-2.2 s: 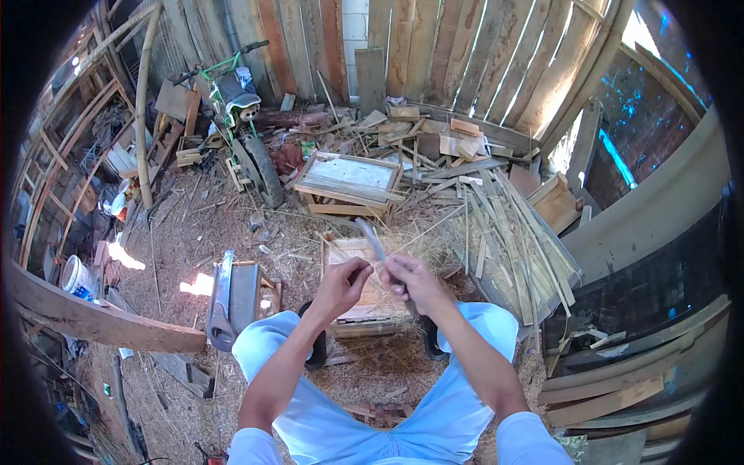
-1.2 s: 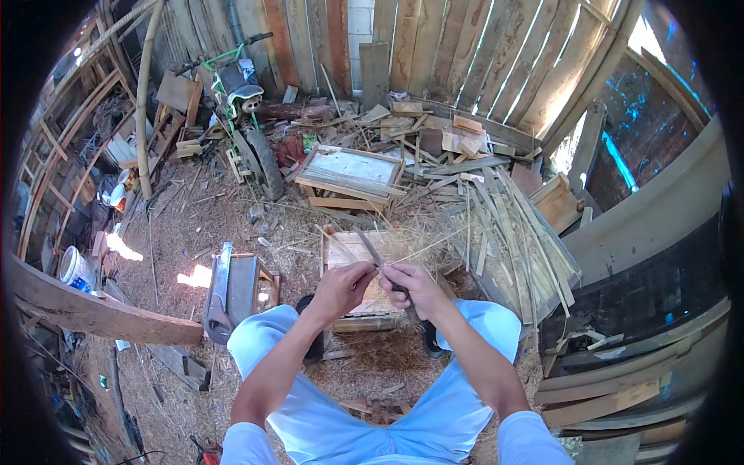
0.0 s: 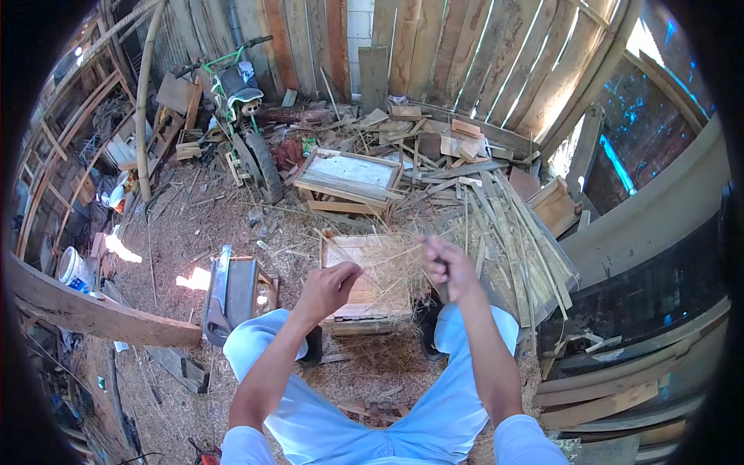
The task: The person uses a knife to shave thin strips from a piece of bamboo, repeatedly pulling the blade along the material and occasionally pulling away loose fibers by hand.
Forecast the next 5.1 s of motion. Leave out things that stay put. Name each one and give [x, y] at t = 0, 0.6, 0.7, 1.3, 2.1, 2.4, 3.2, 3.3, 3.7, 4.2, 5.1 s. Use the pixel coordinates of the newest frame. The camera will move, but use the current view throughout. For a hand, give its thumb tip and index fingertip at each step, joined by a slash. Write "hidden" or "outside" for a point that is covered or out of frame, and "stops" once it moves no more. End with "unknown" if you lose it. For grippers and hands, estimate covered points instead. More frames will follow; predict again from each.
knife with dark handle: [431, 248] [433, 247] [436, 247] [380, 271] [453, 237] [381, 258] [434, 233] [435, 231] [438, 233] [416, 246] [432, 237]
thin bamboo strip: [398, 255] [397, 255] [396, 256] [406, 250] [358, 247] [347, 228] [351, 233] [353, 232] [350, 231] [330, 236] [395, 252]
left hand: [358, 273]/[357, 271] [357, 274]/[356, 271] [357, 275]/[357, 272] [366, 268]/[363, 266] [343, 251]/[344, 251] [363, 247]/[365, 247] [278, 219]/[273, 214] [273, 218]/[271, 216] [272, 218]/[271, 217] [311, 224]/[306, 220] [363, 263]/[362, 258]
right hand: [434, 241]/[418, 239] [436, 241]/[420, 240] [443, 240]/[428, 239] [384, 269]/[380, 271] [452, 232]/[445, 228] [377, 268]/[379, 271] [423, 239]/[419, 248] [424, 237]/[422, 247] [425, 236]/[424, 245] [401, 252]/[403, 260] [421, 241]/[419, 252]

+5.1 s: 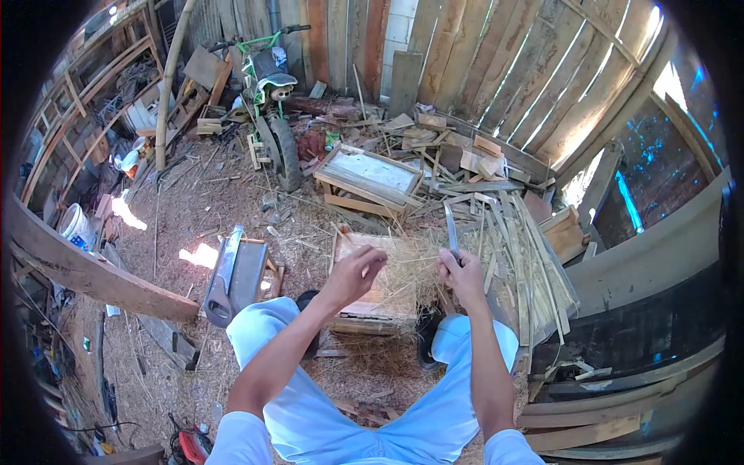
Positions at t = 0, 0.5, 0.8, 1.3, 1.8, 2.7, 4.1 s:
knife with dark handle: [453, 246] [429, 253] [404, 268] [428, 261] [452, 249] [415, 265] [425, 261]
left hand: [383, 263]/[383, 257] [389, 265]/[388, 262] [394, 269]/[395, 269] [393, 274]/[393, 275] [392, 272]/[389, 272] [390, 271]/[394, 264] [396, 273]/[396, 270]
right hand: [442, 249]/[439, 259] [432, 255]/[423, 251] [407, 266]/[395, 262] [435, 253]/[421, 252] [454, 244]/[440, 240] [417, 261]/[408, 257] [432, 257]/[417, 255]

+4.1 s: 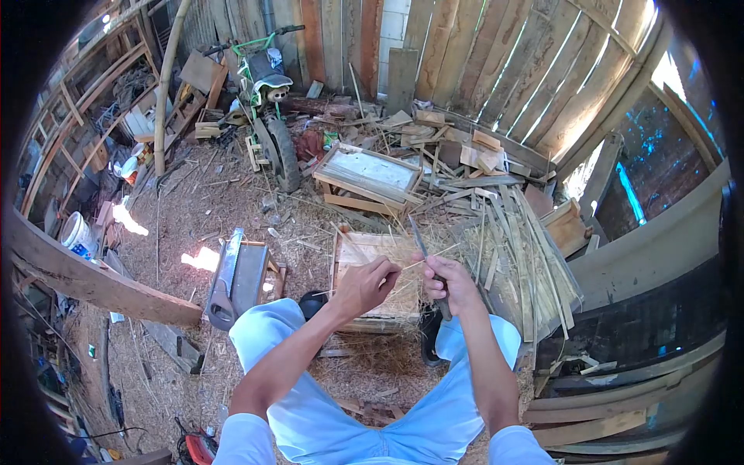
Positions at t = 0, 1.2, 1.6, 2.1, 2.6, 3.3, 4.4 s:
knife with dark handle: [425, 259] [461, 250] [434, 258] [405, 272] [455, 251] [446, 252] [438, 258]
right hand: [432, 255]/[417, 254] [472, 243]/[461, 237] [440, 253]/[427, 252] [412, 271]/[402, 266] [460, 244]/[448, 239] [448, 246]/[436, 241] [442, 254]/[428, 249]

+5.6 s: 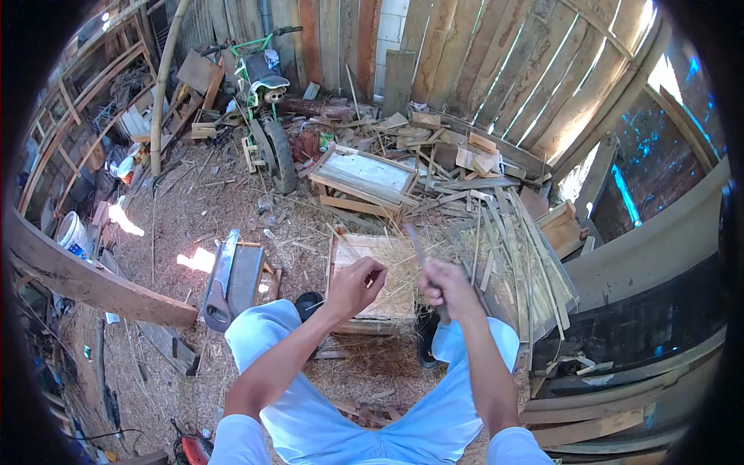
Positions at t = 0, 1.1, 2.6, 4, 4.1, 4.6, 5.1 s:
knife with dark handle: [423, 265] [408, 265] [436, 254] [436, 251] [420, 264] [412, 268] [445, 252]
right hand: [428, 263]/[417, 260] [413, 266]/[401, 263] [440, 249]/[430, 244] [441, 250]/[428, 246] [425, 261]/[412, 260] [419, 267]/[406, 265] [445, 250]/[432, 247]

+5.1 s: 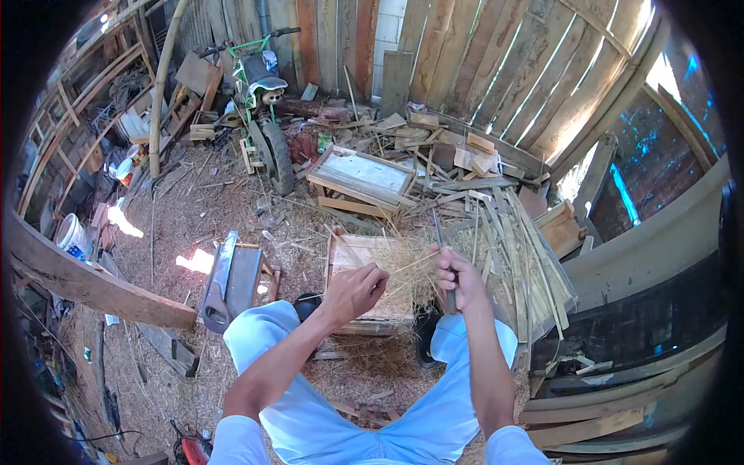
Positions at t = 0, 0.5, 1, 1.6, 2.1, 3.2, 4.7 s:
knife with dark handle: [443, 252] [473, 242] [423, 257] [400, 270] [451, 251] [483, 241] [425, 261]
thin bamboo strip: [396, 271] [391, 263] [394, 267] [398, 269] [400, 270] [342, 243] [335, 229]
left hand: [382, 280]/[383, 277] [374, 273]/[372, 270] [382, 274]/[382, 272] [385, 277]/[383, 275] [387, 278]/[385, 276] [362, 255]/[359, 256] [284, 203]/[286, 200]
right hand: [443, 251]/[430, 248] [476, 238]/[465, 233] [428, 255]/[416, 251] [404, 269]/[393, 267] [455, 245]/[443, 244] [489, 234]/[482, 227] [417, 266]/[416, 272]

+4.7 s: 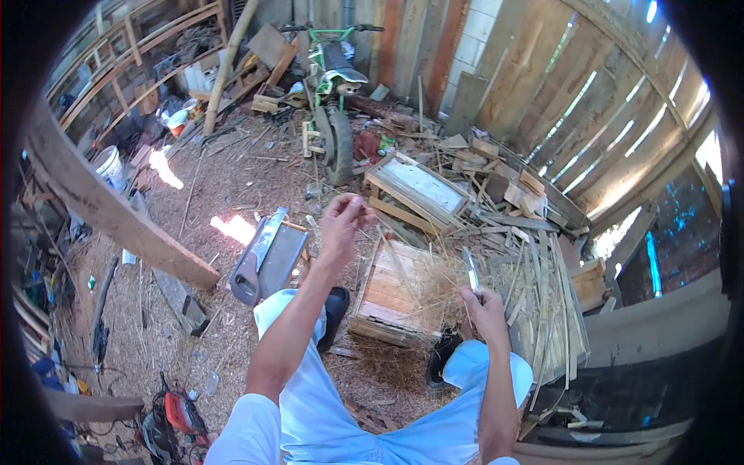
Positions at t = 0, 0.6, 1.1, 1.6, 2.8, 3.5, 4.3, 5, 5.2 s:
knife with dark handle: [474, 285] [456, 288] [499, 275] [471, 281] [460, 283] [460, 283] [458, 278] [498, 280] [456, 283]
thin bamboo strip: [401, 234] [416, 249] [457, 286] [456, 286] [456, 281] [451, 282] [452, 276] [454, 282] [461, 279]
left hand: [358, 196]/[360, 194] [403, 223]/[401, 216] [438, 288]/[440, 285] [451, 291]/[451, 292] [446, 287]/[446, 290] [443, 289]/[440, 291] [445, 276]/[444, 278] [442, 291]/[439, 292] [447, 291]/[446, 291]
right hand: [466, 288]/[463, 293] [447, 289]/[447, 292] [494, 270]/[485, 270] [461, 284]/[459, 282] [467, 286]/[455, 278] [467, 285]/[454, 280] [463, 277]/[452, 265] [504, 274]/[490, 265] [465, 283]/[451, 281]

